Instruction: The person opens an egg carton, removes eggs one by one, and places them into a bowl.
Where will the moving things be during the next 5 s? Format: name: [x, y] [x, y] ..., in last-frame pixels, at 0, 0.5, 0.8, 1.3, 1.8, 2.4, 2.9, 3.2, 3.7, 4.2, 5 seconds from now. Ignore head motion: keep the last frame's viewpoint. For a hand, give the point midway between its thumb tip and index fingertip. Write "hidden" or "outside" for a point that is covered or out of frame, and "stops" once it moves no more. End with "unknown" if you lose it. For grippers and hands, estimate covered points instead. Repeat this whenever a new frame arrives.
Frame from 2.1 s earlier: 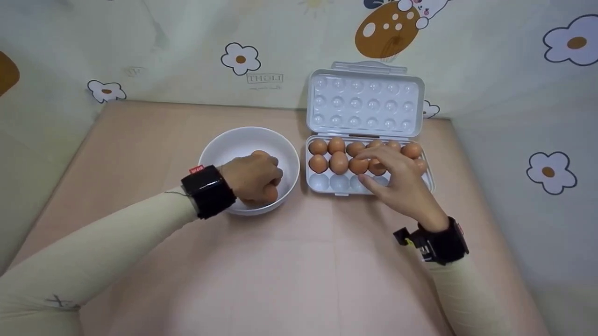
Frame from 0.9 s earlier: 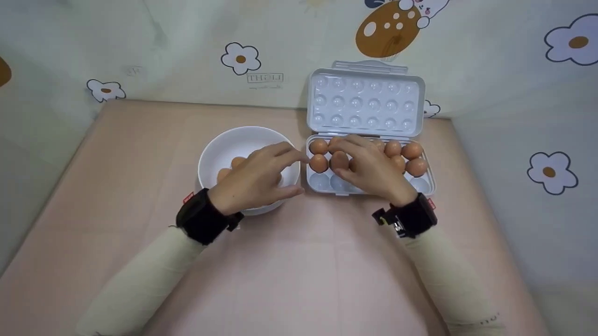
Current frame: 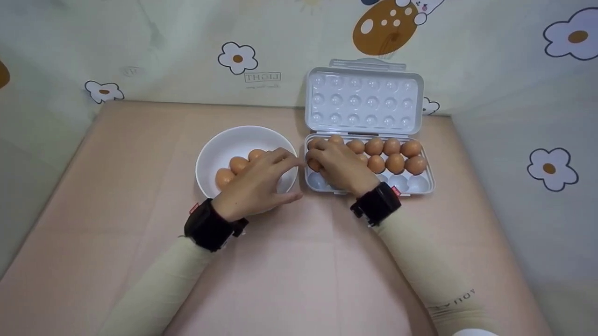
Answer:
brown egg: [315, 163] [316, 163] [319, 158] [318, 160] [307, 170] [284, 160] [254, 141] [245, 141] [242, 146] [240, 151] [239, 154]
left hand: [300, 183] [299, 181] [297, 177] [299, 170] [303, 175] [283, 164] [252, 147] [242, 144] [240, 149] [237, 149] [239, 156]
right hand: [312, 168] [312, 166] [313, 159] [317, 162] [306, 172] [320, 160] [325, 154] stops

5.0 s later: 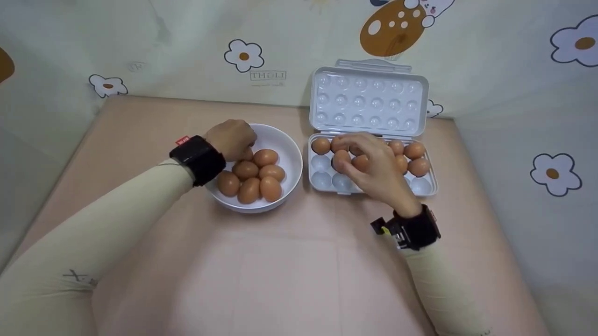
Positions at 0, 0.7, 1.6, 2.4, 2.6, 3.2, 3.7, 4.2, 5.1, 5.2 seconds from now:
brown egg: [341, 160] [341, 160] [340, 163] [340, 164] [341, 163] [328, 163] [316, 171] [285, 156] [231, 151] [230, 152]
left hand: [243, 154] [288, 154] [314, 178] [313, 175] [312, 174] [311, 170] [317, 175] [285, 161] [232, 157] [230, 158]
right hand: [332, 153] [339, 158] [333, 166] [335, 169] [335, 167] [322, 166] [314, 168] [326, 158] [347, 152] [348, 151]

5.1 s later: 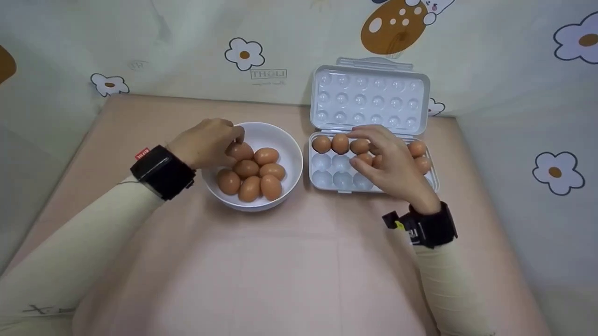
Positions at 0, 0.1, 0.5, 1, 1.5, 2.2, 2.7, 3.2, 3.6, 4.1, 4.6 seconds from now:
left hand: [233, 156] [230, 157] [228, 160] [227, 160] [243, 152] [281, 156] [314, 175] [330, 189] [330, 191] [328, 188] [322, 174]
right hand: [347, 150] [348, 150] [353, 151] [352, 154] [355, 153] [358, 153] [356, 156] [355, 160] [357, 164] [354, 164] [346, 156]

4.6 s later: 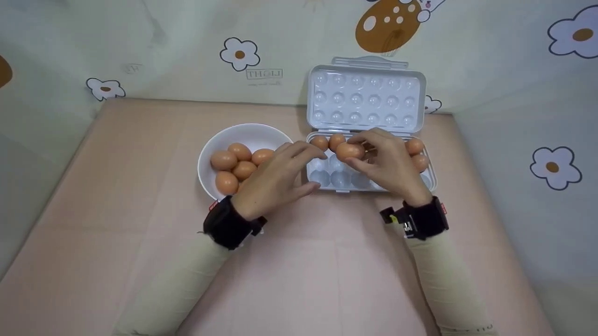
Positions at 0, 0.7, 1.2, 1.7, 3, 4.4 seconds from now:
brown egg: [349, 152] [323, 166] [319, 166] [295, 148] [253, 142] [256, 141]
left hand: [318, 173] [321, 167] [318, 168] [292, 152] [252, 144] [258, 140]
right hand: [342, 154] [320, 165] [320, 167] [333, 154] [337, 153] [346, 151]

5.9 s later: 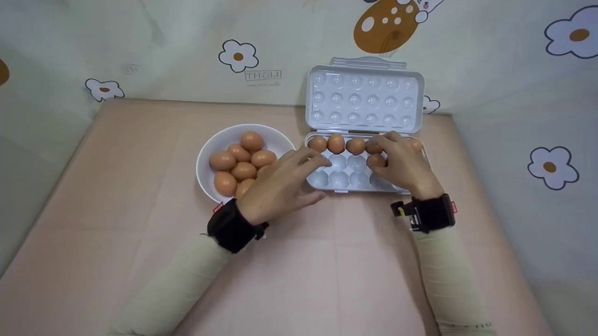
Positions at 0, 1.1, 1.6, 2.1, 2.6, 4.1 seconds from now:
brown egg: [376, 162] [375, 163] [376, 160] [349, 153] [323, 164] [265, 136]
left hand: [324, 183] [328, 191] [324, 184] [319, 168] [320, 167] [265, 142]
right hand: [368, 158] [371, 170] [371, 161] [343, 156] [321, 164] [337, 155]

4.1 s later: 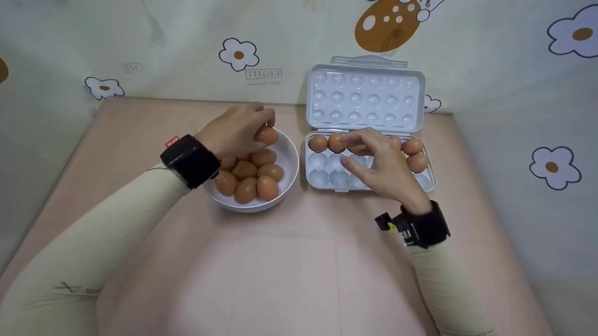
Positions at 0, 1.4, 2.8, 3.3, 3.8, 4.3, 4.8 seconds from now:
brown egg: [265, 135] [279, 154] stops
left hand: [266, 141] [282, 156] [296, 151] [324, 176] [338, 196] [336, 198] [331, 187]
right hand: [337, 154] [337, 156] [380, 142] [387, 153] [390, 162] [392, 164] [390, 159]

